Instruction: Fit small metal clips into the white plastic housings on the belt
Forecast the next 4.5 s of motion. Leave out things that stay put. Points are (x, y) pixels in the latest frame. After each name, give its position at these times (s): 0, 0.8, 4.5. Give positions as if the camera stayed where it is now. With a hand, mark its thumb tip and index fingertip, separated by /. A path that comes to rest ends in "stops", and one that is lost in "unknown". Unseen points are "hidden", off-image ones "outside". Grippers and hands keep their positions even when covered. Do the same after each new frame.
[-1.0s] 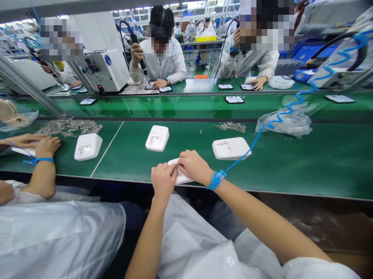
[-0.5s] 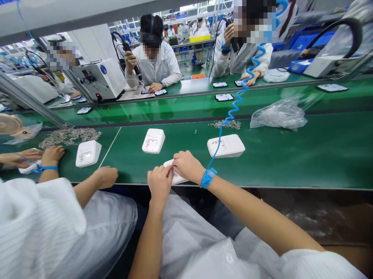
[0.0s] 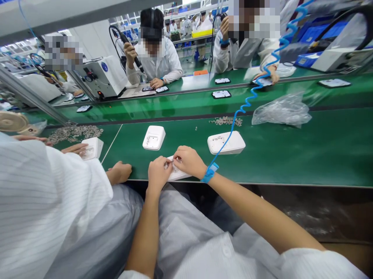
white plastic housing: (177, 169) (178, 166) (186, 158)
left hand: (170, 163)/(171, 165) (170, 158)/(171, 161) (176, 154)/(178, 157)
right hand: (175, 159)/(175, 161) (176, 156)/(175, 158) (257, 137)/(248, 138)

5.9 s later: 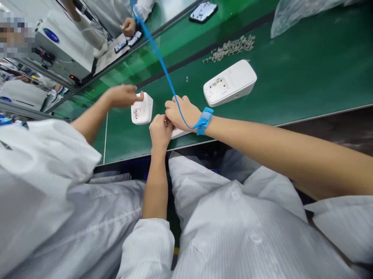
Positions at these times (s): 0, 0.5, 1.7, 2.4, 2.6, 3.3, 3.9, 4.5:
white plastic housing: (178, 131) (174, 130) (183, 133) (184, 130) (186, 128) (178, 126) stops
right hand: (172, 113)/(171, 117) (171, 115)/(173, 118) (179, 121)/(180, 121) (181, 118)/(184, 121) (181, 118)/(184, 122) (178, 124)/(180, 126) stops

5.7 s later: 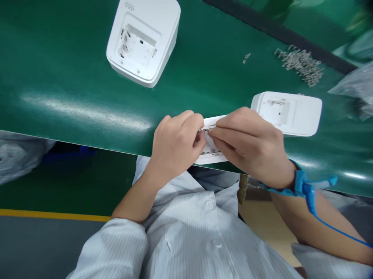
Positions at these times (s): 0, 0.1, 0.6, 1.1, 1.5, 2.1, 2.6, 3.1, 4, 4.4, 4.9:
white plastic housing: (213, 141) (212, 141) (213, 140) (214, 142) (216, 144) (218, 145) (217, 145) (217, 145) (241, 149) stops
left hand: (198, 129)/(198, 134) (196, 129)/(197, 134) (200, 129)/(197, 144) (206, 133)/(203, 150) (206, 131)/(203, 142) (206, 131)/(205, 141) (203, 131)/(204, 139) (201, 131)/(204, 138) (161, 110)/(170, 99) (109, 51)/(111, 57) outside
right hand: (213, 134)/(215, 145) (213, 133)/(216, 145) (213, 131)/(213, 144) (214, 128)/(210, 135) (214, 129)/(209, 137) (215, 130)/(206, 134) (215, 130)/(209, 135) (217, 130)/(206, 134) (316, 122)/(314, 123) (309, 151)/(307, 151) unknown

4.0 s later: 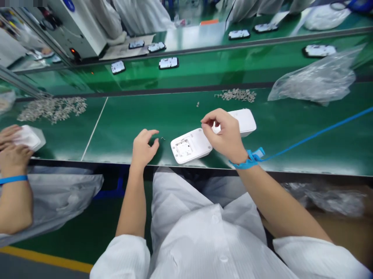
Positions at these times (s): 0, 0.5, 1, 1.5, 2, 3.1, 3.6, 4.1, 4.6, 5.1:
white plastic housing: (191, 146) (191, 146) (191, 146) (191, 146) (191, 146) (187, 151) stops
left hand: (156, 140)/(159, 134) (135, 124)/(136, 126) (82, 123)/(81, 124) (94, 109)/(94, 109) (239, 143)/(244, 125) (173, 141)/(169, 148) (175, 142)/(171, 149) (179, 146)/(173, 151) stops
right hand: (207, 126)/(205, 127) (233, 140)/(233, 140) unknown

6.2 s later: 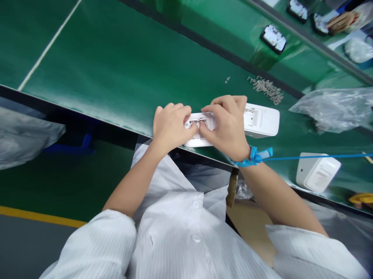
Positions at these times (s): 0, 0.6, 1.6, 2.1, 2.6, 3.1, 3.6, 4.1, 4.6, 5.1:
white plastic housing: (200, 129) (203, 115) (196, 108) (204, 111) (203, 142) (253, 18) outside (295, 2) outside outside
white plastic housing: (260, 120) (260, 120) (260, 120) (260, 120) (260, 120) (260, 120) (260, 120) (260, 120) (260, 120) (254, 115)
left hand: (191, 122)/(186, 125) (192, 123)/(186, 125) (193, 125)/(182, 133) (191, 137)/(185, 141) (174, 155)/(176, 160) (210, 36)/(202, 24) outside (254, 39)/(251, 32) (235, 52)/(231, 53) (229, 83)/(228, 84)
right hand: (202, 120)/(203, 112) (204, 121)/(203, 111) (208, 146)/(201, 129) (250, 135)/(262, 123) (263, 131)/(264, 129) (257, 132)/(256, 129) (255, 130)/(254, 128) (252, 130)/(250, 128) (247, 128)/(240, 129) (230, 122)/(238, 122)

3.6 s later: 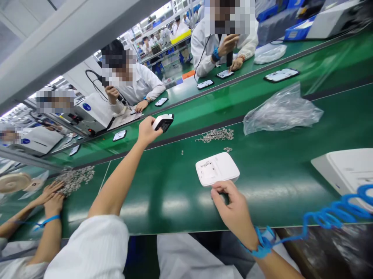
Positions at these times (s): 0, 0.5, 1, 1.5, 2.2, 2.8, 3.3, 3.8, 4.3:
white plastic housing: (163, 123) (181, 115) (154, 132) stops
white plastic housing: (217, 168) (217, 168) (217, 168) (213, 170) (204, 165) (144, 176) (128, 178) stops
white plastic housing: (349, 175) (349, 175) (349, 175) (349, 175) (362, 177) (233, 185) (188, 188) (196, 188) (187, 180)
left hand: (160, 129)/(156, 125) (189, 121)/(186, 119) (182, 135)/(182, 136) (187, 156)/(189, 154) (196, 167)/(187, 168) (136, 176)/(128, 183) (176, 173)/(168, 180) (180, 190)/(168, 186) (178, 177)/(167, 176)
right hand: (214, 190)/(212, 188) (214, 189)/(211, 188) (209, 189)/(208, 191) (199, 188)/(208, 181) (305, 191)/(315, 187) (193, 193)/(210, 190) (178, 148)/(182, 144) (184, 151)/(186, 152) (189, 150)/(190, 151)

